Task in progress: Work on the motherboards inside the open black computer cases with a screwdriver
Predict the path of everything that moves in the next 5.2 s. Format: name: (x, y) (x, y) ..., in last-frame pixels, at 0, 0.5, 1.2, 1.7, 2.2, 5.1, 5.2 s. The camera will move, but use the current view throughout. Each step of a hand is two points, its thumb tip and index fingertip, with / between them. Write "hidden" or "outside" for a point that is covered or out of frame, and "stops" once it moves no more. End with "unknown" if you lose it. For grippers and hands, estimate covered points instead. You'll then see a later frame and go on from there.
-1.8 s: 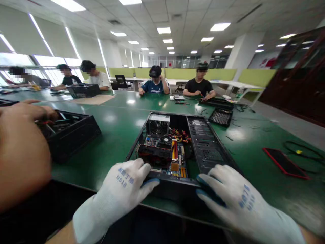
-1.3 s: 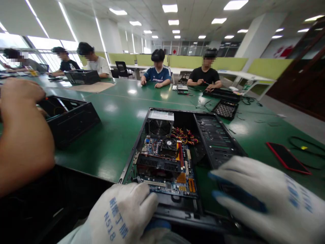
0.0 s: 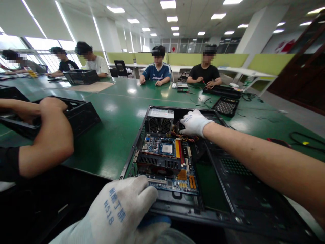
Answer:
black computer case with blue motherboard: (183, 173) (187, 171) (187, 171) (187, 171) (187, 171) (87, 129) (84, 130)
left hand: (162, 213)/(153, 204) (173, 146)/(173, 141) (166, 152)/(168, 146) (166, 153)/(168, 146) (167, 153)/(169, 146) (132, 176)/(143, 168) (133, 173)/(143, 166)
right hand: (180, 131)/(184, 124) (182, 128)/(185, 123) (183, 128)/(185, 124) (184, 128)/(185, 124) (183, 129)/(186, 126) (123, 127)/(130, 121) (124, 130)/(130, 124)

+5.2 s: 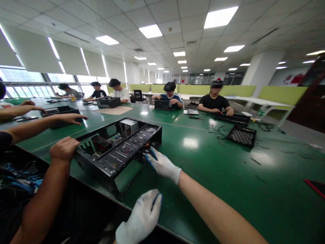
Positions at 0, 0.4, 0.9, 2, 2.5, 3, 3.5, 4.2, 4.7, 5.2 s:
black computer case with blue motherboard: (121, 152) (102, 136) stops
black computer case with dark motherboard: (163, 105) (163, 105) (163, 105) (163, 105) (163, 105) (163, 105) (166, 128) (170, 141) (193, 185) (198, 188)
left hand: (150, 203)/(160, 195) (155, 199)/(163, 194) (196, 173)/(192, 176) (195, 174)/(193, 176) (196, 174)/(194, 176) (182, 158)/(185, 153) (171, 131)/(169, 125) (181, 147)/(177, 144) (218, 239)/(214, 228) (197, 235)/(186, 231)
right hand: (147, 154)/(150, 147) (180, 171)/(180, 165) (205, 172)/(203, 168) (203, 170)/(202, 166) (203, 172)/(201, 168) (204, 170)/(202, 166) (204, 170)/(202, 167) (208, 166)/(206, 163) (223, 168)/(216, 160) (213, 192)/(229, 203)

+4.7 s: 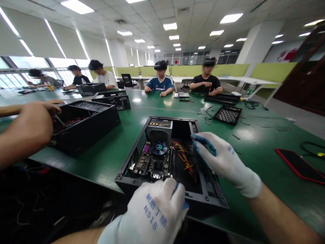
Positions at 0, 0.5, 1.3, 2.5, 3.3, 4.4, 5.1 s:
black computer case with dark motherboard: (170, 163) (169, 166) (170, 174) (182, 172) (179, 173) (183, 181) (183, 181)
dark blue CPU cooler fan: (159, 148) (159, 148) (159, 155) (176, 153) (183, 146) (187, 139) (188, 139)
left hand: (185, 205)/(184, 196) (166, 204)/(158, 202) (177, 219)/(165, 214) (123, 130)/(121, 134) (146, 164)/(146, 160) (163, 165)/(166, 156) (164, 160)/(167, 154)
right hand: (196, 144)/(192, 138) (186, 167)/(200, 175) (166, 163)/(167, 164) (175, 168)/(181, 166) (183, 151)/(187, 146) (181, 139)/(183, 137) (181, 140)/(183, 138)

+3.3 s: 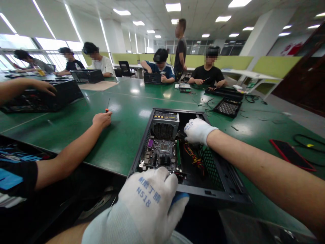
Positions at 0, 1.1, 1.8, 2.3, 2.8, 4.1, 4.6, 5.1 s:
black computer case with dark motherboard: (183, 157) (185, 165) (185, 165) (185, 165) (185, 165) (179, 156) (139, 143) (110, 134)
dark blue CPU cooler fan: (185, 134) (191, 126) (191, 127) (191, 127) (191, 127) (189, 133) (189, 133) hidden
left hand: (150, 148)/(150, 145) (165, 152)/(167, 144) (166, 147)/(168, 143) (165, 147)/(168, 143) (165, 150)/(167, 145) (184, 145)/(180, 140) (162, 156)/(161, 156) (116, 122)/(120, 120)
right hand: (185, 139)/(189, 135) (184, 126)/(186, 125) (185, 128)/(185, 126) (184, 127)/(186, 127) (184, 128)/(185, 127) (212, 134)/(210, 126) unknown

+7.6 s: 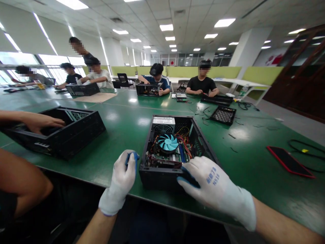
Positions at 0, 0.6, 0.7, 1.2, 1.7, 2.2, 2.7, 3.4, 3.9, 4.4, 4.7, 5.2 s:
black computer case with green motherboard: (177, 152) (185, 176) (184, 176) (187, 179) (187, 179) (187, 177) (188, 179) stops
CPU cooler fan with turquoise blades: (168, 142) (168, 142) (168, 142) (170, 159) (172, 158) (189, 148) (188, 144) (190, 146) stops
left hand: (135, 154)/(138, 158) (174, 210)/(161, 217) (175, 212)/(162, 219) (174, 208)/(161, 219) (171, 206)/(162, 220) (171, 207)/(162, 218) (171, 207)/(161, 218) (176, 172)/(176, 166) (171, 171)/(174, 161) (171, 167)/(174, 160) stops
right hand: (179, 179)/(185, 173) (199, 232)/(190, 213) (197, 223)/(189, 209) (177, 172)/(178, 170) (179, 174)/(179, 172) (188, 160)/(194, 161) (191, 149)/(191, 146) (185, 148)/(190, 145) (186, 148)/(189, 145) stops

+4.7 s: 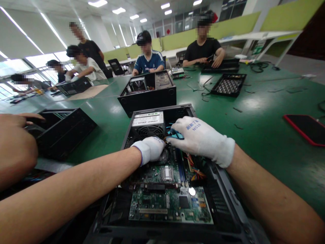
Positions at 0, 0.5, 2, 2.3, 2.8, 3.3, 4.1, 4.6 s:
black computer case with green motherboard: (172, 173) (172, 173) (172, 173) (172, 173) (172, 173) (172, 173) (165, 173) (140, 170)
left hand: (161, 157)/(163, 148) (161, 156)/(162, 148) (165, 156)/(163, 148) (163, 157)/(164, 148) (162, 157)/(164, 149) (163, 161)/(166, 148) (167, 151)/(166, 146) (145, 188)/(135, 190)
right hand: (168, 139)/(174, 133) (168, 140)/(174, 133) (168, 140)/(175, 134) (168, 140)/(175, 135) (168, 140)/(175, 135) (167, 140)/(174, 134) (198, 143)/(194, 127) (163, 146)/(164, 129)

